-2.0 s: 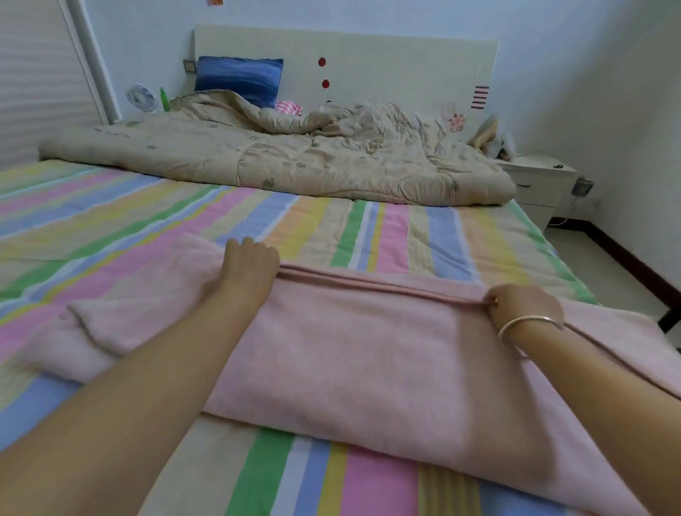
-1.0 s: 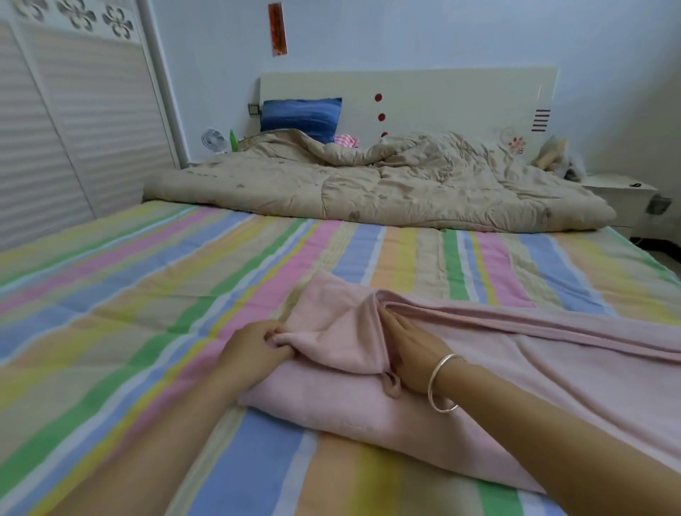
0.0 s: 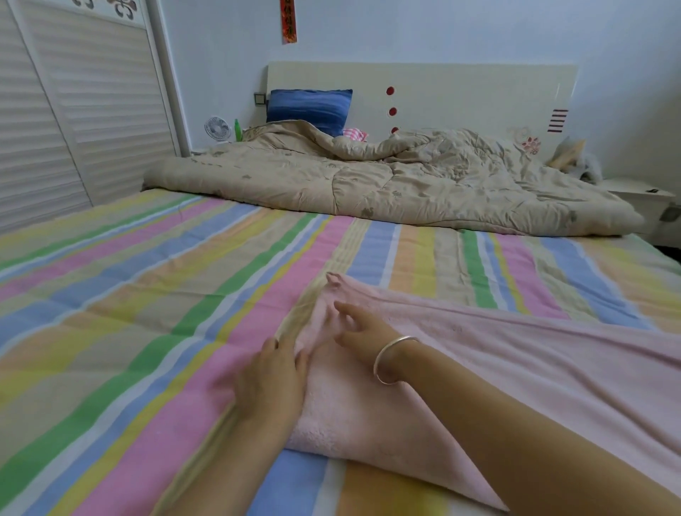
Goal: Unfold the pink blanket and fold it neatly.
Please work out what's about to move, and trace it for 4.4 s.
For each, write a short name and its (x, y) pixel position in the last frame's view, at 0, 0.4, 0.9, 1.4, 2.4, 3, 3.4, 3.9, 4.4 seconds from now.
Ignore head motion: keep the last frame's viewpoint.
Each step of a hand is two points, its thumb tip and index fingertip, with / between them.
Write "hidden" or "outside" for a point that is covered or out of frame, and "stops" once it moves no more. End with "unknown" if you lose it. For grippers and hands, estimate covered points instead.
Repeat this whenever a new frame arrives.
pink blanket: (532, 394) (642, 432) (642, 432) outside outside outside outside outside (544, 395)
left hand: (303, 346)/(289, 346) (496, 390)/(475, 348) outside outside outside outside outside outside (614, 393)/(619, 399)
right hand: (337, 335)/(332, 301) (554, 444)/(513, 382) outside outside outside outside outside outside outside

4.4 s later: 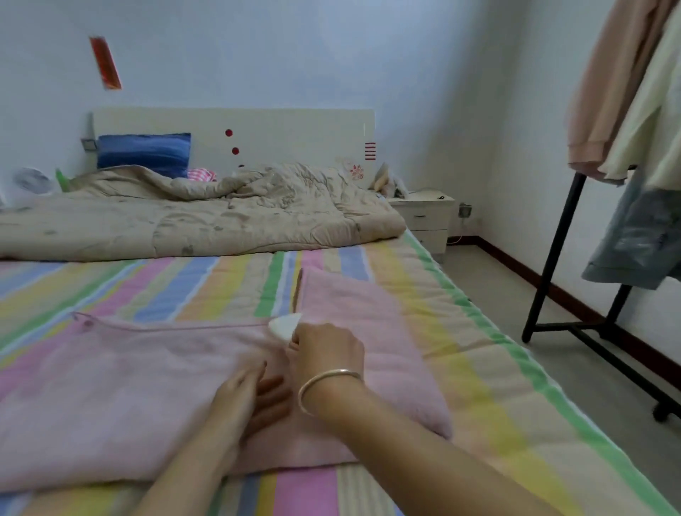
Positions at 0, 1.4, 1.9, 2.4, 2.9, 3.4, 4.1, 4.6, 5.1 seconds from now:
pink blanket: (234, 378) (230, 392) (257, 370) (303, 359) (325, 360) (328, 365) (354, 370) (345, 359) (322, 405)
left hand: (266, 361)/(277, 365) (132, 440)/(140, 430) (48, 460)/(55, 452) (138, 332)/(125, 338) (349, 414)/(367, 375) (268, 430)/(250, 363) (308, 436)/(330, 364) (240, 371)/(251, 330) (208, 402)/(200, 411)
right hand: (301, 340)/(300, 333) (239, 388)/(257, 359) (155, 435)/(198, 396) (204, 392)/(212, 355) (402, 319)/(396, 361) (364, 313)/(358, 298) (397, 311)/(400, 330) (371, 343)/(377, 341) (459, 405)/(461, 399)

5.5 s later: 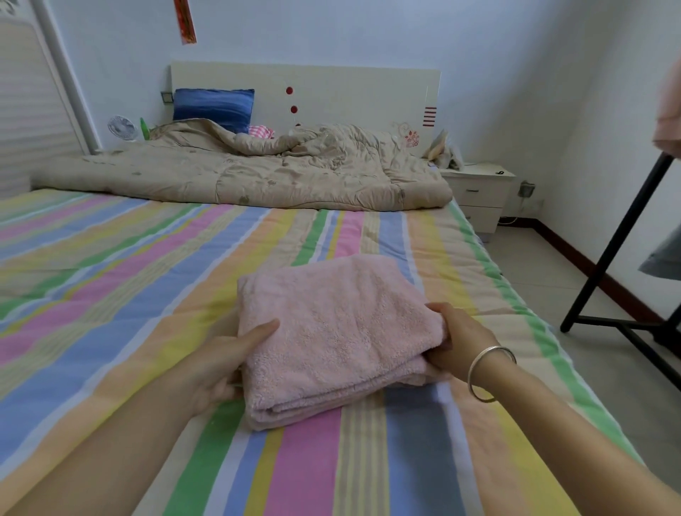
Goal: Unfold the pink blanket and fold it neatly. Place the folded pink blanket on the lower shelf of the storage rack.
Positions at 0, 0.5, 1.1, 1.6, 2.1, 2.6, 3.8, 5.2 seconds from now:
pink blanket: (338, 332) (345, 333) (343, 329) (344, 331) (326, 382) (333, 387) outside outside
left hand: (282, 325)/(278, 342) (287, 344)/(280, 348) (290, 333)/(288, 334) (287, 322)/(271, 339) (226, 381)/(206, 377) (293, 335)/(273, 307) outside outside
right hand: (424, 350)/(420, 314) (457, 314)/(432, 354) (428, 318)/(428, 321) (427, 324)/(434, 326) (444, 381)/(432, 354) (363, 324)/(400, 315) outside/(90, 435) outside

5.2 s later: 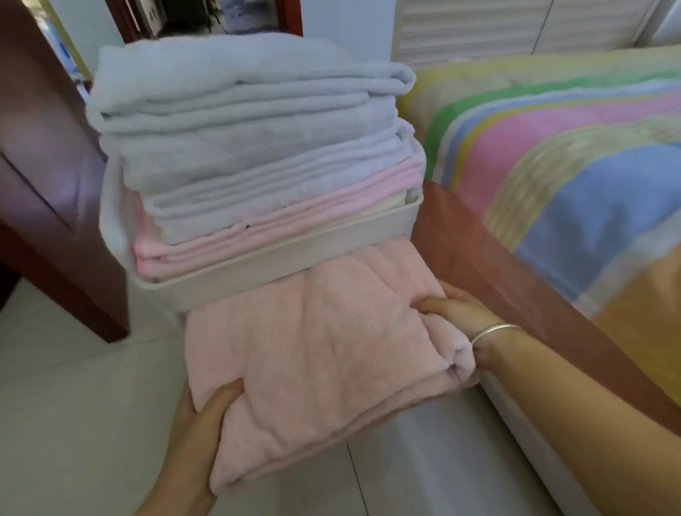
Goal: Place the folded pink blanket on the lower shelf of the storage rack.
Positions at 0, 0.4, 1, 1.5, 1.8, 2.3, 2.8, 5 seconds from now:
pink blanket: (325, 356) (319, 311) (309, 296) (304, 294) (300, 304) (283, 313) stops
white rolling storage rack with towels: (277, 255) (277, 255) (277, 255) (277, 255) (277, 255) (287, 249) (255, 282) outside
right hand: (416, 306)/(408, 289) (371, 259)/(370, 252) (369, 247)/(365, 253) (324, 306)/(309, 283) (324, 305)/(324, 269) (276, 238)/(325, 240) (272, 270)/(309, 266) outside

